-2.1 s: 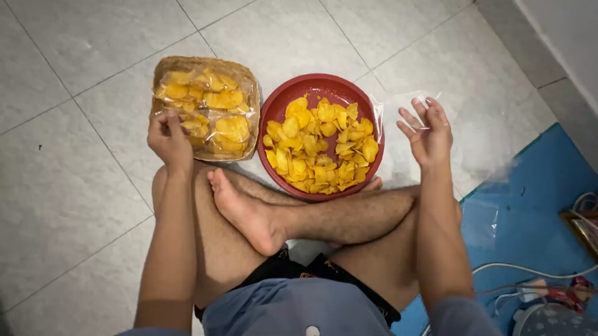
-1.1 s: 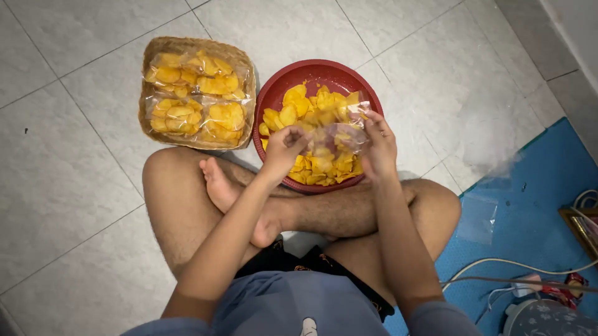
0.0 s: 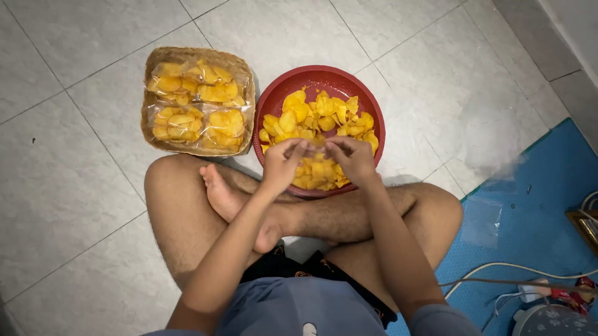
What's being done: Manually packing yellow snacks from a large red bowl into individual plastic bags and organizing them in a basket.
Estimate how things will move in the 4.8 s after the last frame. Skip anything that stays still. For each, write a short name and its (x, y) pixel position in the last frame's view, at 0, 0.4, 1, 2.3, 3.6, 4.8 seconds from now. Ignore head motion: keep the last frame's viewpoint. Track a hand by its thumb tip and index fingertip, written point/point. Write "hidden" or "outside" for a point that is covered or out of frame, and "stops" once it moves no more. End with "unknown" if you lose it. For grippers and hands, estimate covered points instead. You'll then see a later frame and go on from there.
clear plastic bag: (316, 163) (306, 168) (304, 171) (305, 172) (309, 153) (310, 165)
left hand: (306, 142)/(312, 140) (297, 142)/(307, 136) (291, 144)/(302, 140) (304, 151)/(312, 145) (284, 141)/(297, 138) (316, 183)/(313, 138)
right hand: (329, 144)/(324, 142) (307, 150)/(303, 137) (299, 160)/(301, 146) (302, 163)/(308, 164) (318, 156)/(310, 139) (313, 175)/(300, 134)

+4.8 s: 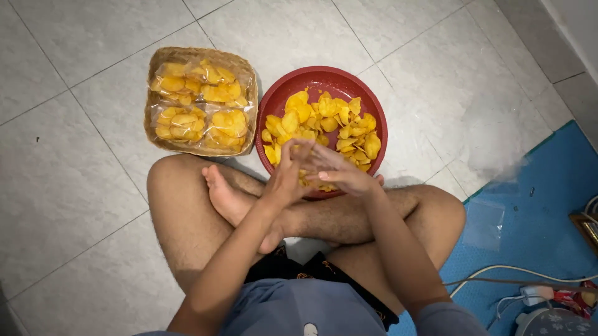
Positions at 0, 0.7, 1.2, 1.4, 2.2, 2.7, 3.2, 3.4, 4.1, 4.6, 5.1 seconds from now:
clear plastic bag: (310, 166) (309, 166) (305, 152) stops
left hand: (316, 184)/(313, 140) (315, 184)/(311, 141) (305, 163)/(287, 132) (301, 161)/(281, 132) stops
right hand: (312, 177)/(299, 135) (309, 182)/(301, 143) (322, 160)/(310, 138) (338, 141)/(346, 122) (314, 176)/(317, 144) (304, 167)/(314, 148) (328, 155)/(329, 150) (333, 148)/(333, 144) (334, 136)/(337, 130) (331, 143)/(334, 139) (347, 124)/(346, 121)

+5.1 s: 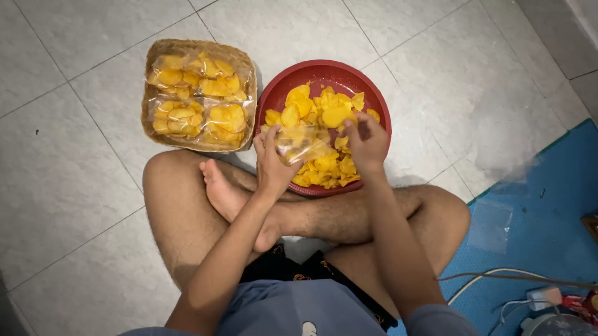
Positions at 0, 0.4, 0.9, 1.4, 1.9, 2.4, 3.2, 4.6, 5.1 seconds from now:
clear plastic bag: (302, 144) (301, 140) (306, 150) (303, 145) (284, 126) (295, 132) (305, 143) (309, 158) (310, 156)
yellow chip: (336, 116) (318, 134) (295, 158) (289, 150) (272, 137) (279, 141) (286, 148) hidden hidden
yellow chip: hidden hidden hidden hidden hidden (331, 129) (330, 139) (308, 167) (303, 168)
left hand: (304, 160)/(279, 124) (306, 154)/(276, 121) (312, 166)/(289, 122) (308, 153)/(276, 120) (297, 148)/(264, 119) (308, 153)/(271, 120) (314, 156)/(282, 121) (306, 155)/(301, 137) (308, 153)/(299, 138)
right hand: (348, 119)/(348, 117) (328, 132)/(328, 129) (313, 159)/(307, 150) (336, 139)/(350, 118) (318, 161)/(313, 144) (342, 127)/(342, 122) (341, 131)/(340, 124) (312, 163)/(315, 159) (322, 164)/(319, 154)

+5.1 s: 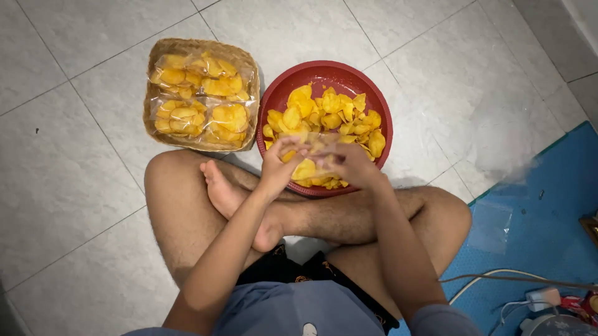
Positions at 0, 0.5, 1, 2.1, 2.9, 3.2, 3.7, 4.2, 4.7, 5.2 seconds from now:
clear plastic bag: (310, 157) (292, 135) (287, 134) (298, 138) (299, 132) (303, 135) (308, 152) (310, 153) (310, 157) (303, 143)
yellow chip: (304, 169) (282, 149) hidden hidden hidden hidden hidden hidden hidden hidden
yellow chip: hidden hidden hidden hidden (347, 123) (344, 121) (301, 144) (300, 149) (300, 150) (285, 144)
left hand: (308, 154)/(299, 139) (279, 133)/(280, 129) (278, 138)/(275, 135) (278, 135)/(280, 133) (275, 131)/(276, 134) (279, 131)/(278, 134) (311, 153)/(294, 132) (309, 158)/(295, 130) (315, 157)/(303, 138) (296, 144)/(288, 137)
right hand: (322, 165)/(320, 154) (330, 160)/(339, 142) (329, 173)/(321, 157) (331, 158)/(330, 136) (347, 131)/(347, 128) (350, 125)/(357, 110) (323, 160)/(321, 159) (322, 164)/(319, 156) (320, 164)/(319, 157) (350, 138)/(351, 125)

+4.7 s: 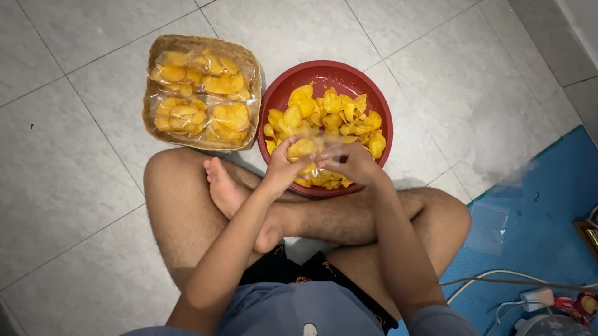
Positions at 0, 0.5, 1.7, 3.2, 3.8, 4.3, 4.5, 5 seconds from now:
clear plastic bag: (310, 157) (304, 142) (304, 141) (307, 140) (314, 153) (316, 155) stops
yellow chip: (301, 149) (285, 143) (285, 142) hidden hidden hidden hidden hidden
yellow chip: hidden hidden hidden (365, 120) (322, 140) (316, 137) (303, 144) (298, 148)
left hand: (316, 157)/(304, 138) (297, 143)/(289, 136) (298, 143)/(289, 134) (287, 138)/(289, 134) (304, 144)/(304, 136) (304, 144)/(306, 141) (312, 149)/(312, 148) (313, 149)/(311, 147)
right hand: (321, 164)/(319, 157) (351, 139)/(352, 125) (328, 170)/(336, 156) (380, 119)/(378, 117) (334, 139)/(332, 136) (331, 142)/(334, 136) (323, 146)/(319, 139) (321, 149)/(316, 141)

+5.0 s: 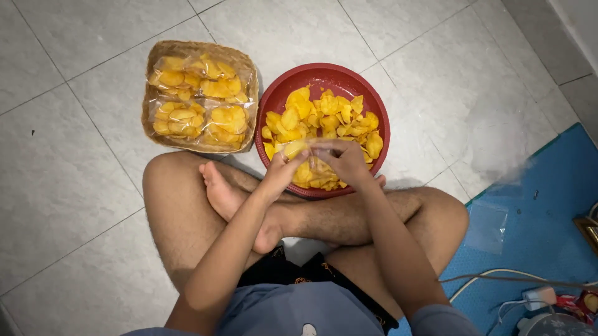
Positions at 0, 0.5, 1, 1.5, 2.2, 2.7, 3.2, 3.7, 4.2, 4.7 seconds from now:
clear plastic bag: (308, 159) (296, 145) (295, 140) (294, 145) (293, 145) (293, 146) (294, 145) (295, 148) (291, 156) (295, 162)
yellow chip: (294, 149) (278, 141) (272, 139) hidden hidden hidden hidden hidden hidden hidden
left hand: (310, 150)/(308, 148) (287, 141)/(284, 138) (277, 135)/(275, 134) (275, 133)/(274, 133) (275, 133)/(274, 134) (277, 134)/(276, 135) (279, 133)/(277, 134) (278, 136)/(276, 135) (276, 146)/(273, 143) (276, 157)/(274, 153)
right hand: (318, 150)/(312, 142) (323, 143)/(317, 141) (336, 135)/(333, 129) (324, 176)/(328, 151) (327, 181)/(330, 165) (318, 176)/(330, 166) (319, 160)/(328, 162) (328, 162)/(329, 159) (332, 160)/(335, 155) (339, 159)/(341, 151)

